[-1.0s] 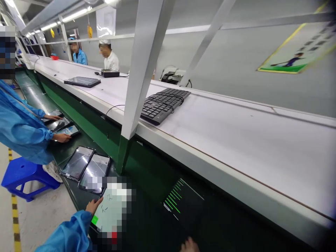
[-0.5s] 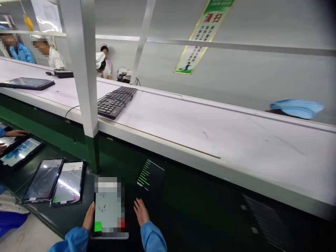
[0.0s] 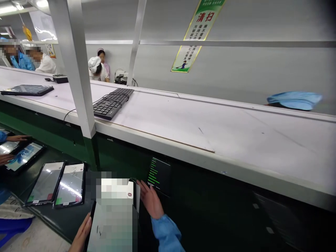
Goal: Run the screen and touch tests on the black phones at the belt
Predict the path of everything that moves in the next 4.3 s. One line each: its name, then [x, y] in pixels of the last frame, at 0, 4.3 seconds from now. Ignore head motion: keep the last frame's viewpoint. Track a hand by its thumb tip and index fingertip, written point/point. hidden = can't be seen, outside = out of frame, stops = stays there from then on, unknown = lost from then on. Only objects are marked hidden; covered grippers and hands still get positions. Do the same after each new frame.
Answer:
black tablet with scribbled screen: [113, 220] outside
left hand: [89, 225]/[92, 216] [121, 225]/[142, 236]
right hand: [150, 184]/[142, 182] outside

